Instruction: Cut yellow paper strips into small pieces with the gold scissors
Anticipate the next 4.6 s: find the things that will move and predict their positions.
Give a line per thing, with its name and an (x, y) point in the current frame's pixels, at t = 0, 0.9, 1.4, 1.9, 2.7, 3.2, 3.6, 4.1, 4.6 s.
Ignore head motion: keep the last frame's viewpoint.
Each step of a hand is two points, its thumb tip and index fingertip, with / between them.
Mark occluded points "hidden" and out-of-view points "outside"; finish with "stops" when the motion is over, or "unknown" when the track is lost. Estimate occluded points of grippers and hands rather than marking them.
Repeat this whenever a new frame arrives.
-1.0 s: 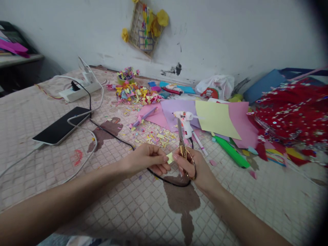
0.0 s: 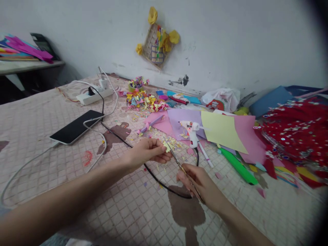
gold-handled scissors: (182, 169) (181, 170) (181, 170) (183, 159) (185, 157) (188, 155) (180, 166) (177, 168) (177, 167)
small yellow paper piece: (167, 147) (168, 148) (167, 149) (174, 163) (173, 163) (174, 164) (168, 146) stops
left hand: (170, 149)/(167, 153) (170, 150)/(168, 155) (170, 150)/(167, 154) (176, 164)/(173, 167) (174, 167)/(171, 168) (175, 166)/(171, 168) (170, 149)/(166, 152) stops
right hand: (176, 172)/(182, 183) (176, 174)/(185, 187) (177, 173)/(187, 186) (173, 167)/(176, 172) (177, 165)/(179, 170) (181, 161)/(181, 170) (178, 167)/(176, 181) (173, 170)/(175, 183) (172, 171)/(175, 183)

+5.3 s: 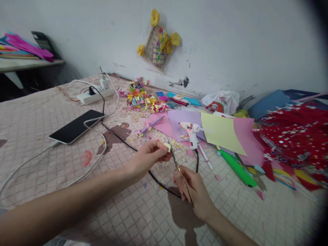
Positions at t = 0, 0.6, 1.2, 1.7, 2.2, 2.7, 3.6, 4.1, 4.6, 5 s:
gold-handled scissors: (178, 169) (181, 169) (189, 158) (187, 158) (187, 158) (192, 157) (180, 168) stops
small yellow paper piece: (167, 147) (167, 147) (174, 159) (174, 155) (178, 163) (175, 162) (167, 146) stops
left hand: (170, 149)/(167, 152) (171, 149)/(166, 152) (176, 159)/(172, 161) (174, 157)/(170, 160) (173, 162)/(179, 158) (175, 166)/(174, 167) (170, 149)/(166, 152) stops
right hand: (174, 172)/(177, 185) (177, 171)/(183, 186) (180, 166)/(178, 169) (176, 168)/(177, 173) (178, 169)/(187, 181) (181, 165)/(181, 170) (177, 169)/(175, 183) (174, 172)/(176, 185) (175, 172)/(179, 187) (176, 172)/(182, 188)

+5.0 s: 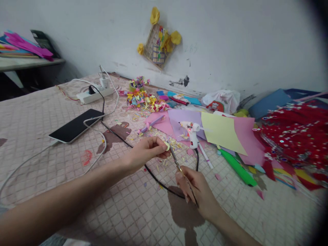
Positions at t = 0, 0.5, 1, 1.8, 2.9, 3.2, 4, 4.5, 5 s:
gold-handled scissors: (180, 169) (180, 169) (179, 169) (179, 169) (188, 160) (185, 159) (186, 169) (184, 171) (184, 171)
small yellow paper piece: (167, 146) (168, 146) (167, 146) (167, 145) (172, 159) (175, 168) (168, 145) stops
left hand: (170, 147)/(166, 151) (170, 147)/(166, 150) (170, 147)/(166, 150) (169, 147)/(166, 150) (176, 159)/(170, 162) (176, 169)/(175, 169) (169, 147)/(165, 150) stops
right hand: (176, 171)/(182, 187) (178, 172)/(177, 186) (175, 172)/(178, 185) (174, 171)/(179, 186) (178, 166)/(181, 171) (176, 168)/(178, 171) (182, 172)/(185, 185) (181, 176)/(189, 189) (181, 174)/(190, 189)

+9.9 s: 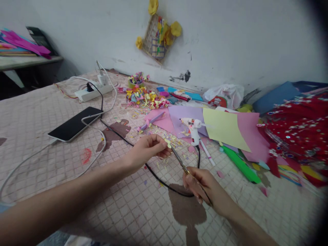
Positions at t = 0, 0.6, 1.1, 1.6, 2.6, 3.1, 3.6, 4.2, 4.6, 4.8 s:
gold-handled scissors: (186, 170) (185, 171) (185, 171) (186, 170) (184, 172) (184, 171) (185, 174) (187, 177) stops
small yellow paper piece: (169, 144) (169, 144) (170, 146) (169, 147) (170, 150) (169, 150) (165, 157) stops
left hand: (169, 144)/(166, 147) (169, 144)/(166, 148) (171, 147)/(168, 150) (171, 149)/(167, 150) (171, 150)/(167, 152) (171, 150)/(166, 152) (166, 157)/(163, 157) stops
right hand: (185, 174)/(188, 189) (182, 175)/(187, 189) (184, 175)/(188, 189) (182, 176)/(193, 190) (182, 176)/(192, 191) (182, 177)/(193, 192) (186, 183)/(196, 195) (193, 186)/(195, 198) stops

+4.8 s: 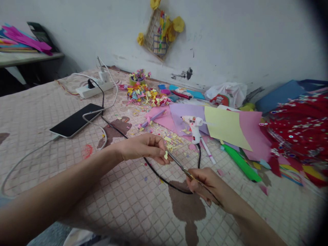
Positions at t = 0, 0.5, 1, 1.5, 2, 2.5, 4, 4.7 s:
gold-handled scissors: (187, 174) (188, 175) (189, 177) (189, 177) (192, 157) (190, 155) (183, 164) (183, 164)
small yellow paper piece: (166, 155) (165, 158) (164, 161) (164, 163) (172, 156) (178, 160) (170, 141) (170, 141)
left hand: (167, 156)/(164, 155) (167, 157)/(163, 158) (165, 161)/(163, 161) (165, 163)/(163, 162) (174, 155)/(170, 156) (178, 161)/(175, 161) (171, 144)/(169, 147) (172, 144)/(169, 147)
right hand: (192, 181)/(197, 193) (194, 184)/(194, 196) (195, 187)/(201, 197) (194, 188)/(202, 196) (185, 166)/(184, 172) (180, 163)/(181, 167) (179, 169)/(185, 182) (179, 168)/(184, 182)

